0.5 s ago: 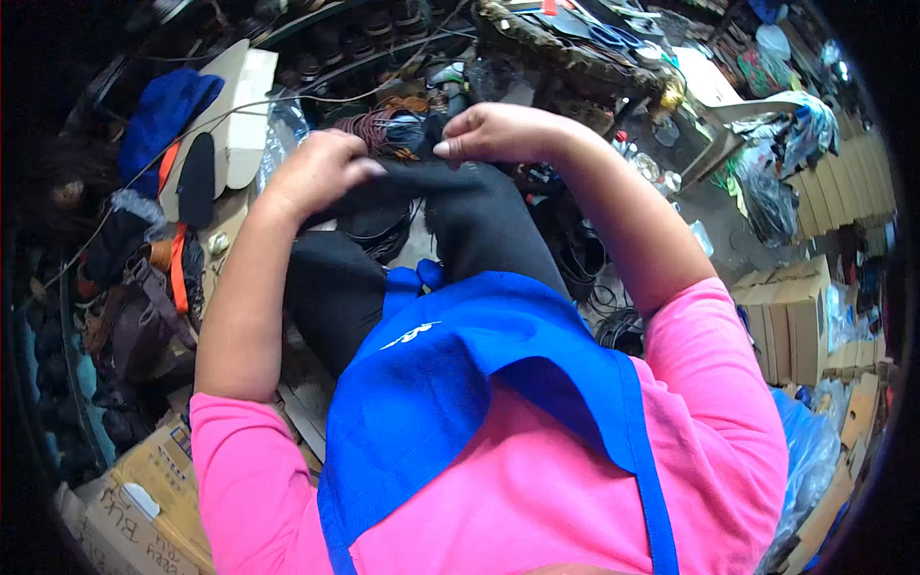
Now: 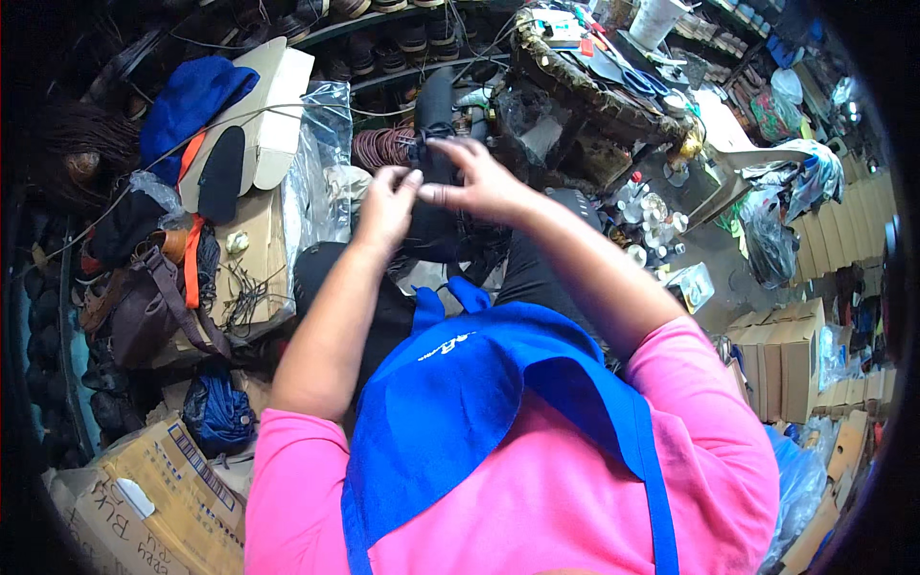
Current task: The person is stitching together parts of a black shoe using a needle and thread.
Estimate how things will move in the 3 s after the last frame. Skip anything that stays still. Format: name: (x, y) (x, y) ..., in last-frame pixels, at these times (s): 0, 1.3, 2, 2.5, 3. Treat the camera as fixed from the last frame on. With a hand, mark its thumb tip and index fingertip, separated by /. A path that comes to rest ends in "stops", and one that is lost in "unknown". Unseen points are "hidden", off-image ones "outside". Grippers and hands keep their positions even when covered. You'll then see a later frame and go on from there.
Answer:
black shoe: (434, 165) (465, 196) stops
right hand: (427, 202)/(437, 152) (487, 192)/(489, 189) (487, 195)/(493, 191) (500, 197)/(505, 195) (501, 201)/(505, 198)

